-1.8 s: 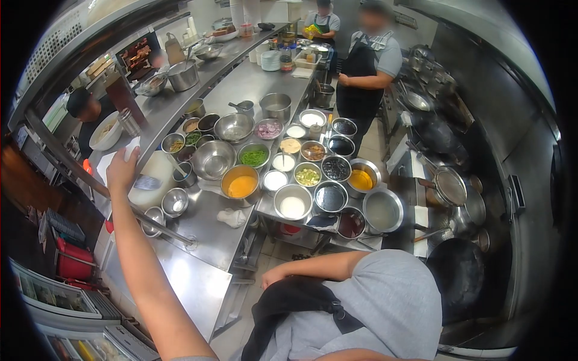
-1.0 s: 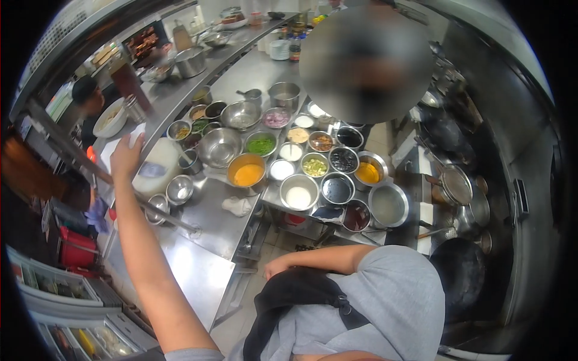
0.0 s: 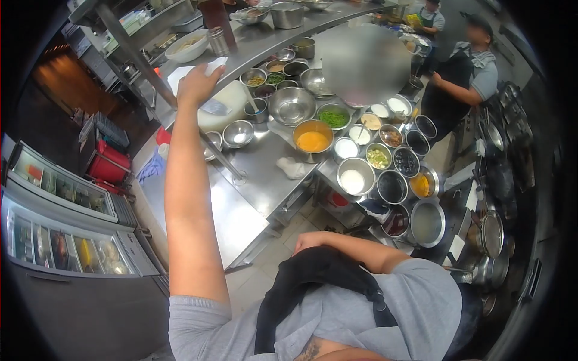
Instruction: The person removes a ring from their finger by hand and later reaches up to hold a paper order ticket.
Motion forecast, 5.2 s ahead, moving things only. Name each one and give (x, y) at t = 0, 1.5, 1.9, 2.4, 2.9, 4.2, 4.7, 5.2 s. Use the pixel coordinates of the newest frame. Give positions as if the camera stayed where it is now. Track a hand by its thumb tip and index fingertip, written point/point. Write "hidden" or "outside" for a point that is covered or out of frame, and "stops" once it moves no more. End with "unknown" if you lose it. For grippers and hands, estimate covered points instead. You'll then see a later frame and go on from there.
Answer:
left hand: (224, 70)/(205, 67) (220, 70)/(202, 69) (220, 70)/(202, 68) (222, 69)/(204, 67) (224, 69)/(205, 66) (213, 137)/(205, 125) (249, 200)/(228, 190) (254, 206)/(239, 204)
right hand: (296, 258)/(296, 258) (294, 257)/(294, 258) (294, 258)/(296, 257) (296, 256)/(296, 257) (296, 255)/(296, 256) (295, 197)/(289, 198) (269, 204)/(263, 200) (276, 206)/(268, 203)

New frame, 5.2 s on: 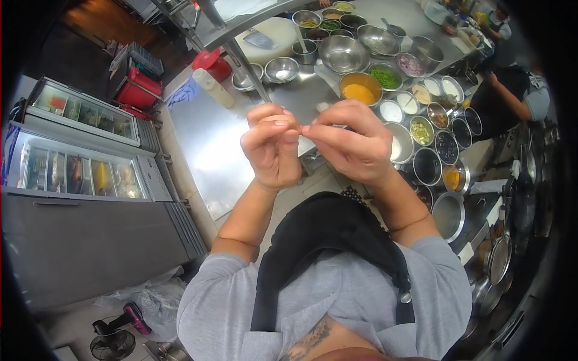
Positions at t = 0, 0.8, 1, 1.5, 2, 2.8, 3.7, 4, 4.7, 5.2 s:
left hand: (293, 131)/(277, 122) (302, 135)/(289, 132) (298, 133)/(284, 128) (325, 204)/(322, 201) (326, 208)/(330, 209) (331, 209)/(332, 213) (328, 208)/(335, 209) (329, 208)/(338, 206) (345, 203)/(348, 200) (340, 202)/(342, 199)
right hand: (318, 137)/(312, 129) (324, 144)/(318, 137) (323, 146)/(320, 142) (337, 203)/(339, 201) (332, 213)/(330, 210) (329, 213)/(328, 215) (340, 211)/(338, 206) (346, 211)/(347, 210) (355, 205)/(346, 205) (360, 205)/(361, 206)

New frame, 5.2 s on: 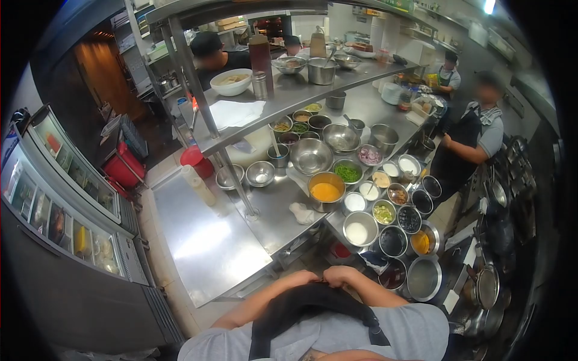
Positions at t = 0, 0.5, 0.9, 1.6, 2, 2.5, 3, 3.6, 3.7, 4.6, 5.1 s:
right hand: (334, 287)/(335, 287) (331, 287)/(326, 287) (321, 294)/(319, 294) (312, 291)/(305, 293) (313, 293)/(305, 294) (317, 295)/(308, 295) stops

